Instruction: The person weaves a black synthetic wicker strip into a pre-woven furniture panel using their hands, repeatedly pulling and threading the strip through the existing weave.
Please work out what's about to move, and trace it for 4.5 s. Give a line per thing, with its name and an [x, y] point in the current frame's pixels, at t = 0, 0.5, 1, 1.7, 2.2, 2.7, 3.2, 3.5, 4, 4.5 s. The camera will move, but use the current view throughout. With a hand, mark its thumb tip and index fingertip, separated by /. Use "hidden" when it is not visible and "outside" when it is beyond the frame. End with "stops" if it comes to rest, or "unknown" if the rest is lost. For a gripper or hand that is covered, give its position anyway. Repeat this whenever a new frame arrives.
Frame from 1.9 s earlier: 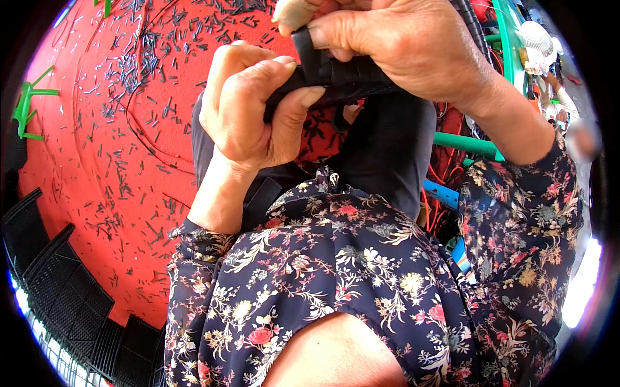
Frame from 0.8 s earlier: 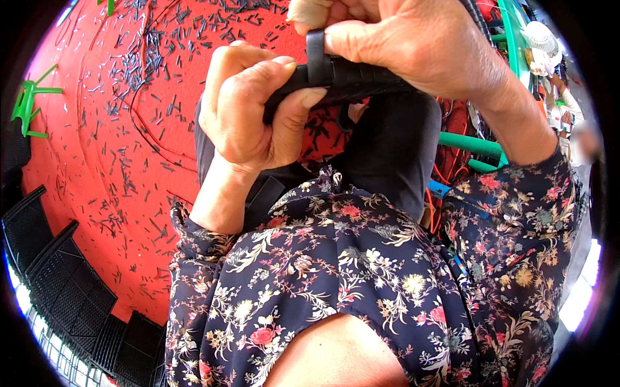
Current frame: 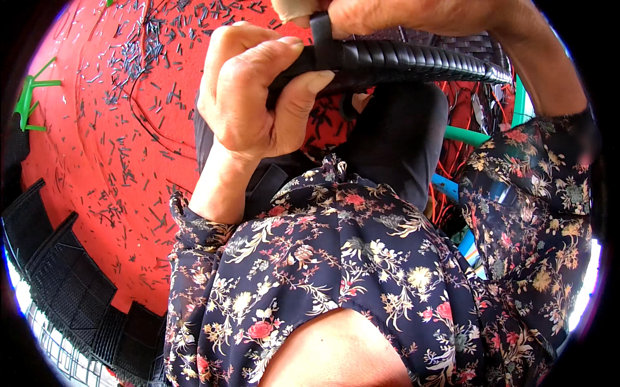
black synthetic wicker strip: [323, 37] [333, 59] [338, 59] [344, 59] [357, 72] [340, 54] [351, 63] [352, 62] [334, 51] [327, 48]
dark woven wicker furniture panel: [407, 56] [414, 63] [416, 73] [411, 77] [418, 87] [399, 82] [411, 80] [417, 81] [394, 72] [383, 71]
left hand: [333, 67]/[292, 39] [341, 85]/[311, 60] [346, 83]/[319, 59] [343, 84]/[311, 54] [356, 98]/[329, 72] [345, 79]/[313, 50] [346, 87]/[313, 58] [345, 81]/[318, 53] [330, 72]/[307, 46] [324, 70]/[298, 45]
right hand: [349, 31]/[335, 38] [346, 35]/[332, 45] [365, 44]/[341, 54] [358, 43]/[334, 57] [375, 69]/[349, 72] [355, 33]/[368, 28] [360, 56]/[376, 65] [367, 51]/[378, 61] [339, 47]/[342, 57] [340, 40]/[345, 41]

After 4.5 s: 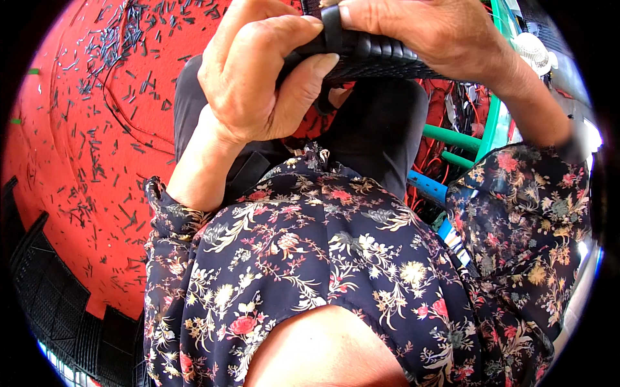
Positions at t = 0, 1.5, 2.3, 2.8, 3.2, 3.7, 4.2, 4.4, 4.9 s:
black synthetic wicker strip: [332, 26] hidden [389, 79] [418, 122] [411, 68] [340, 115] [342, 65] [343, 43] [338, 45]
dark woven wicker furniture panel: [387, 58] [403, 20] outside [361, 21] [423, 13] [406, 28] [386, 24] [379, 61] [387, 69]
left hand: [321, 53]/[301, 21] [321, 41]/[320, 11] [336, 71]/[332, 48] [354, 97]/[364, 65] [349, 58]/[358, 33] [290, 108]/[295, 81] [330, 72]/[323, 42] [333, 62]/[320, 31] [332, 67]/[322, 37]
right hand: [348, 20]/[353, 22] [356, 61]/[379, 45] [380, 60]/[366, 50] [402, 82]/[386, 56] [491, 57]/outside [422, 139]/[438, 99] [343, 20]/[355, 6] [354, 19]/[345, 11] [354, 26]/[340, 20]

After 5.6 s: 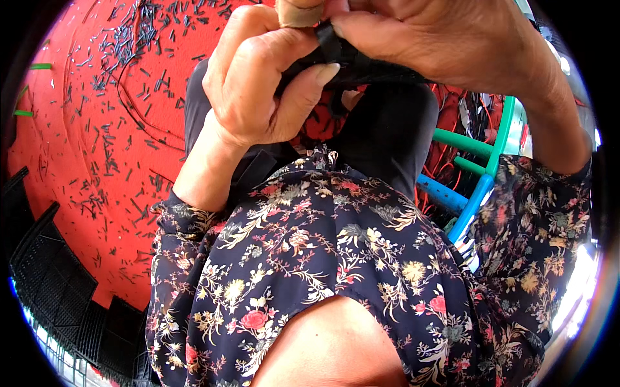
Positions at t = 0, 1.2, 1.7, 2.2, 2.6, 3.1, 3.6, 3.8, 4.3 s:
black synthetic wicker strip: [328, 42] [329, 24] [324, 28] [326, 29] [323, 29] [333, 34] [333, 26] [338, 33] [331, 27]
dark woven wicker furniture panel: [378, 70] [380, 53] [376, 53] [373, 57] [371, 56] [394, 50] [382, 51] [392, 52] [399, 44]
left hand: [325, 60]/[301, 26] [322, 51]/[299, 2] [320, 52]/[300, 6] [322, 52]/[303, 6] [320, 52]/[302, 7] [324, 54]/[318, 6] [327, 50]/[318, 4] [325, 53]/[322, 7] [321, 47]/[313, 2]
right hand: [351, 13]/[335, 21] [340, 7]/outside [330, 11]/[328, 1] [335, 11]/[333, 3] [332, 13]/[324, 4] [358, 11]/[361, 28] [346, 16]/[341, 24] [351, 19]/[339, 24] [328, 11]/[343, 26]

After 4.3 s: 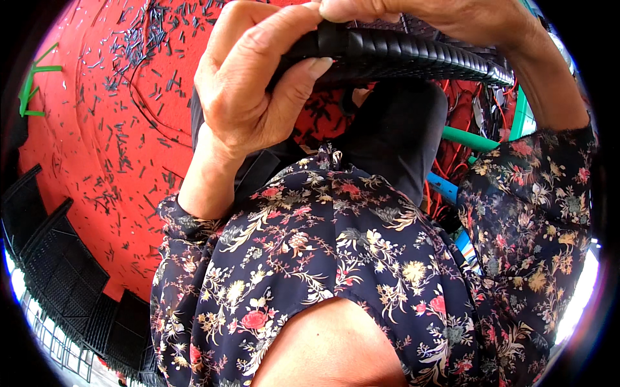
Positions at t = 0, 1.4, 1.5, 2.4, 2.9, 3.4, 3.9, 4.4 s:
black synthetic wicker strip: [329, 36] [332, 46] [344, 40] [334, 44] [333, 46] [330, 43] [323, 36] [318, 31]
dark woven wicker furniture panel: [407, 53] [398, 55] [411, 55] [382, 57] [405, 56] [397, 65] [383, 61] [396, 65]
left hand: [321, 56]/[308, 7] [320, 58]/[316, 9] [324, 55]/[323, 6] [320, 61]/[304, 24] [315, 57]/[299, 23] [316, 63]/[296, 25] [315, 57]/[302, 21] [310, 55]/[292, 22]
right hand: [323, 19]/[343, 34] [329, 25]/[352, 32] [325, 14]/[351, 27] [323, 17]/[352, 34] [329, 39]/[340, 30] [335, 37]/[342, 35] [335, 28]/[338, 22] [351, 47]/[370, 28]

